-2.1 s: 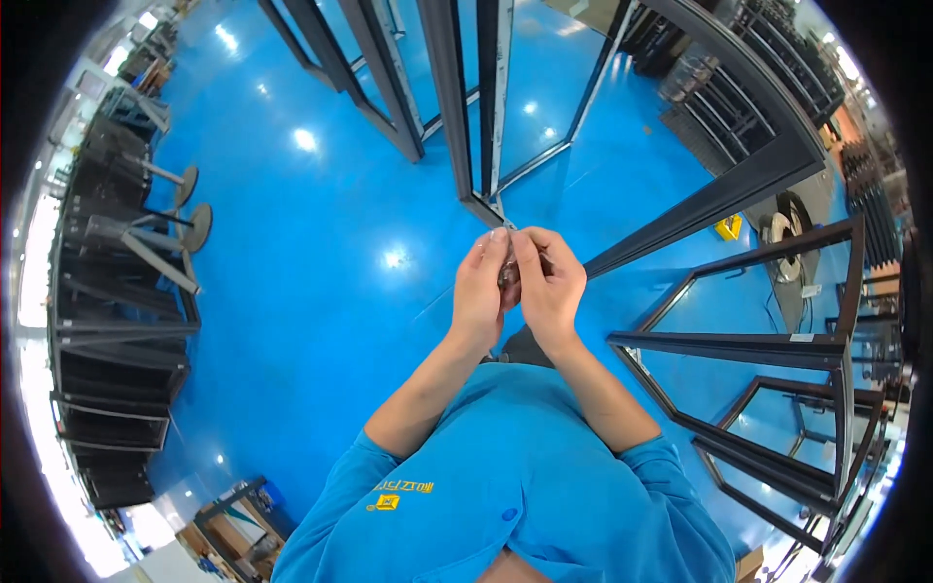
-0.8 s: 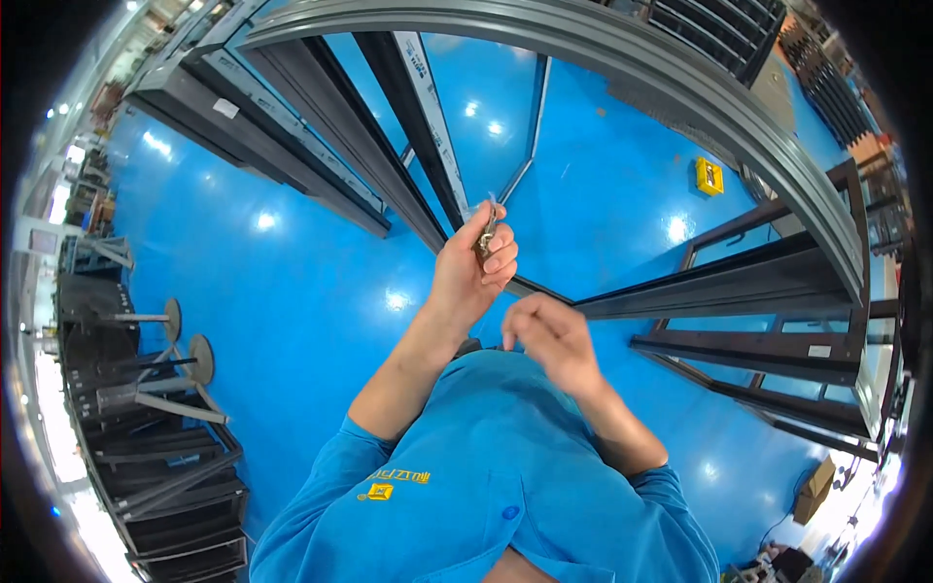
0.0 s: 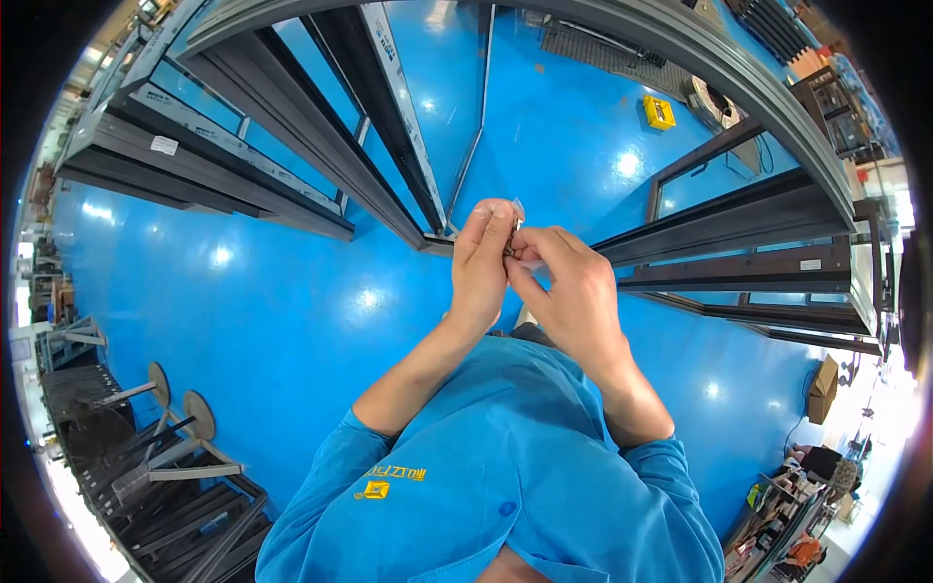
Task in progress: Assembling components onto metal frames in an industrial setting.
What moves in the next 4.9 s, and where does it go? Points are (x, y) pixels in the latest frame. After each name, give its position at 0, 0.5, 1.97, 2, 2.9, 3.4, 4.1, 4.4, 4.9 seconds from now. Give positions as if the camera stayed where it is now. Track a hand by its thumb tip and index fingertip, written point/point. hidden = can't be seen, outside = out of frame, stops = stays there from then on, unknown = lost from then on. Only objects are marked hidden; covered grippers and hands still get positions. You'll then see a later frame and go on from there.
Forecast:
clear plastic bags of metal fittings: (513, 236) (509, 236) (502, 218) (501, 219) (515, 218) (524, 219) (529, 203) (535, 215) (555, 220)
empty clear plastic bag: hidden hidden hidden hidden (580, 233) (549, 260) (714, 162) (607, 218) (621, 195)
left hand: (500, 203)/(519, 211) (492, 207)/(513, 216) (488, 184)/(523, 196) (492, 183)/(526, 195) (497, 171)/(532, 188) (502, 171)/(533, 185) (507, 169)/(549, 181) (507, 171)/(553, 173) (527, 182)/(573, 179)
right hand: (521, 264)/(517, 243) (525, 259)/(521, 242) (691, 17)/(679, 9) (689, 16)/(677, 7) (565, 233)/(551, 216) (567, 229)/(553, 221) (660, 146)/(654, 134) (560, 222)/(560, 213) (574, 196)/(574, 193)

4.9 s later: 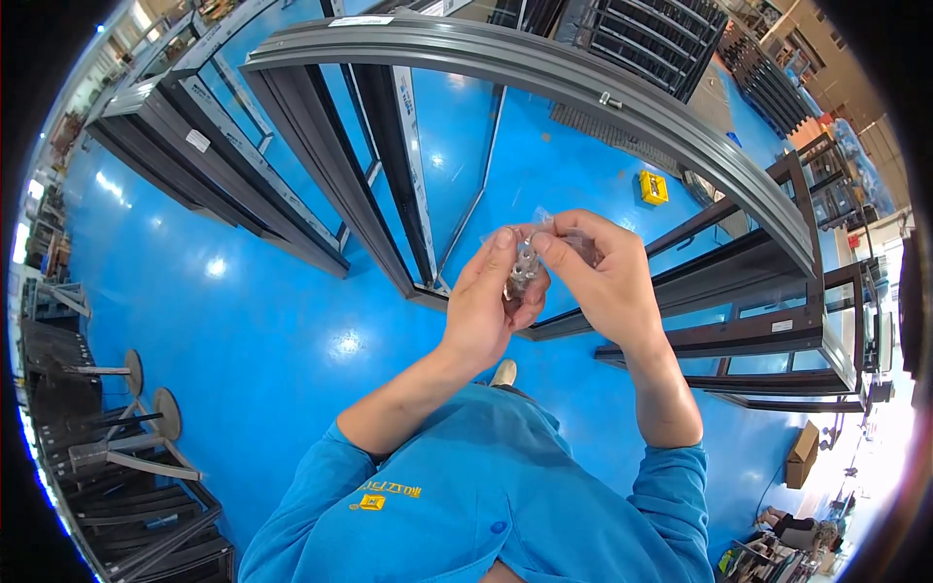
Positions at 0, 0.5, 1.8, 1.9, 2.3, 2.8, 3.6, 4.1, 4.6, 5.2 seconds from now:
clear plastic bags of metal fittings: (522, 267) (517, 270) (502, 258) (496, 263) (488, 266) (431, 274) (253, 291) (154, 275) (154, 246) (152, 206)
silver metal strike plate: hidden hidden (604, 197) (697, 160) (660, 121) (660, 121) hidden hidden hidden hidden
empty clear plastic bag: (580, 248) (578, 249) (675, 228) (762, 215) (650, 244) (503, 285) (269, 267) (167, 238) (163, 242) hidden
left hand: (501, 232)/(542, 233) (500, 237)/(523, 256) (501, 251)/(529, 265) (500, 257)/(526, 272) (481, 255)/(507, 268) (426, 251)/(459, 241) (252, 296)/(262, 273) (162, 266)/(169, 256) (156, 240)/(164, 234) (152, 200)/(159, 198)
right hand: (539, 247)/(540, 245) (538, 241)/(536, 240) (631, 198)/(633, 187) (715, 167)/(714, 155) (716, 145)/(714, 149) (465, 276)/(457, 260) (255, 274)/(252, 268) (159, 249)/(154, 242) (158, 236)/(153, 230) (124, 96)/(126, 91)

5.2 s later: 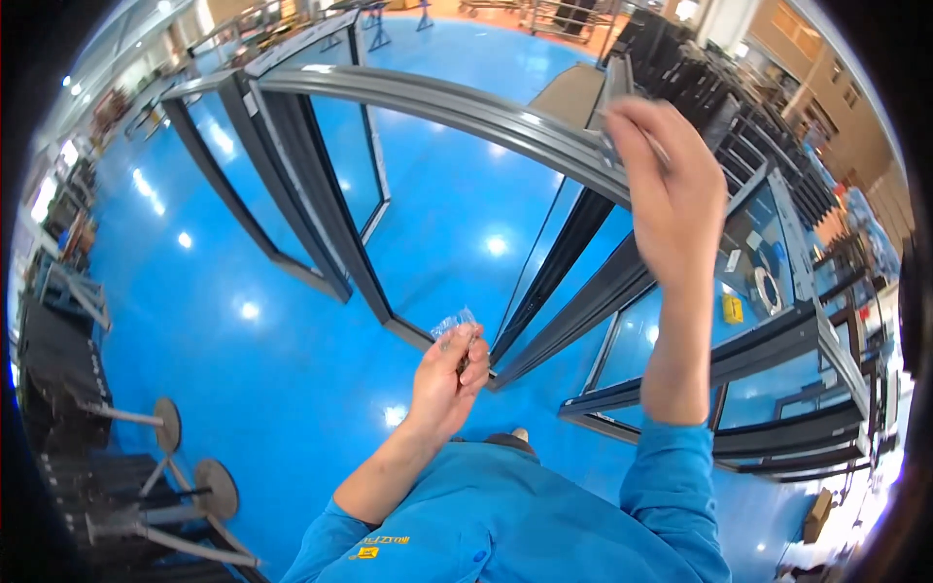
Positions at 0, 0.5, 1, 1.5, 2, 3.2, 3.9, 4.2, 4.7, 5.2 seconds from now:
clear plastic bags of metal fittings: (461, 338) (432, 345) (430, 314) (473, 316) (471, 323) (478, 320) (462, 300) (462, 294) (468, 318) (469, 315)
silver metal strike plate: (608, 143) (534, 142) stops
left hand: (464, 327)/(478, 329) (436, 335)/(450, 338) (431, 307)/(442, 310) (479, 306)/(486, 311) (474, 312)/(483, 313) (483, 312)/(492, 320) (459, 297)/(470, 304) (470, 300)/(478, 297) (479, 318)/(488, 314) (465, 318)/(467, 311)
right hand: (618, 142)/(611, 130) (543, 123)/(544, 120) (441, 334)/(445, 324) (484, 330)/(484, 318) (485, 331)/(488, 319) (500, 326)/(502, 320) (479, 314)/(481, 311) (488, 317)/(491, 307) (495, 328)/(498, 321) (483, 324)/(485, 316)

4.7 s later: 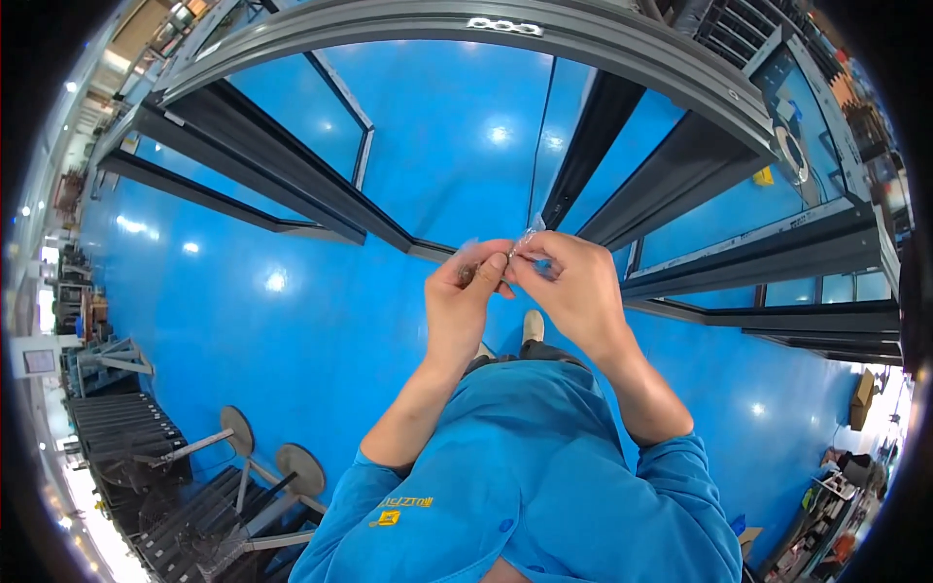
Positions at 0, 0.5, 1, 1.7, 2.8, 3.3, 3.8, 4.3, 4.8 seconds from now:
clear plastic bags of metal fittings: (488, 259) (488, 252) (458, 254) (376, 274) (327, 290) (273, 254) (241, 329) (311, 317) (400, 437)
small silver locking pin: hidden hidden (492, 236) (392, 260) (447, 17) hidden hidden hidden hidden
empty clear plastic bag: (544, 267) (528, 257) (487, 266) (422, 283) hidden hidden (353, 173) hidden hidden
left hand: (501, 256)/(510, 247) (485, 257)/(485, 247) (466, 243)/(467, 237) (385, 267)/(390, 259) (320, 291)/(325, 283) (264, 263)/(267, 256) (237, 328)/(241, 327) (311, 317)/(318, 313) (397, 438)/(400, 430)
right hand: (523, 264)/(524, 255) (507, 261)/(508, 250) (488, 251)/(491, 244) (408, 275)/(396, 263) outside (347, 49)/(371, 32) (324, 189)/(333, 185) (476, 481)/(473, 476) (464, 534)/(458, 529)

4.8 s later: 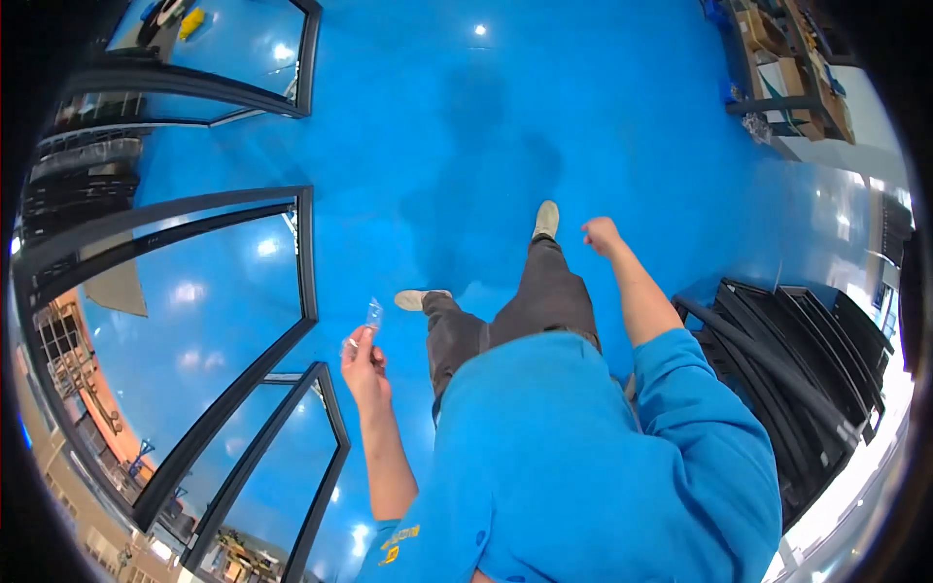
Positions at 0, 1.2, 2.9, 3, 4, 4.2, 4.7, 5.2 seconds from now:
clear plastic bags of metal fittings: (369, 329) (498, 270) (361, 367) (355, 372) (269, 362) (262, 367) (222, 402) (215, 417)
left hand: (365, 335)/(362, 330) (498, 268)/(499, 268) (362, 368)/(363, 360) (354, 373)/(354, 366) (267, 364)/(268, 357) (263, 375)/(263, 368) (228, 413)/(228, 409) (206, 409)/(199, 409)
right hand: (584, 207)/(578, 216) (512, 194)/(519, 196) (63, 359)/(63, 344) (51, 369)/(49, 355) (43, 356)/(41, 345) (37, 388)/(37, 357) (215, 393)/(228, 396) (191, 403)/(204, 409)

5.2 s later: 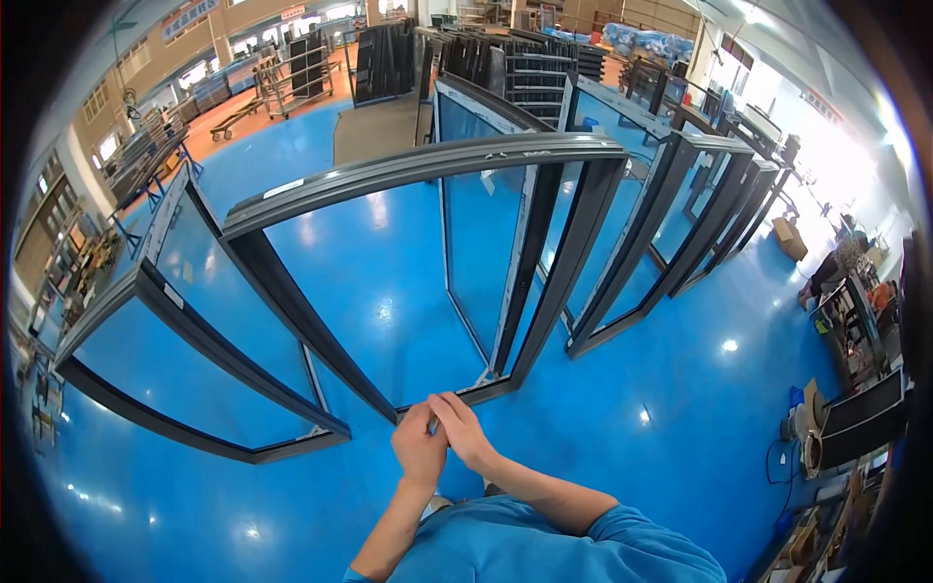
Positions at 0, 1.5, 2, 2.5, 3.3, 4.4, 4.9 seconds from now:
clear plastic bags of metal fittings: (434, 424) (429, 404) (446, 414) (432, 410) (458, 425) (437, 419) (433, 426)
left hand: (445, 414)/(442, 404) (411, 402)/(425, 397) (431, 406)/(436, 402) (415, 403)/(420, 399) (441, 417)/(442, 415) (420, 407)/(434, 412) (418, 404)/(440, 418)
right hand: (443, 390)/(429, 403) (440, 397)/(438, 399) (446, 391)/(446, 400) (443, 405)/(446, 415) (447, 404)/(450, 421) (439, 395)/(437, 412) (428, 409)/(429, 417)

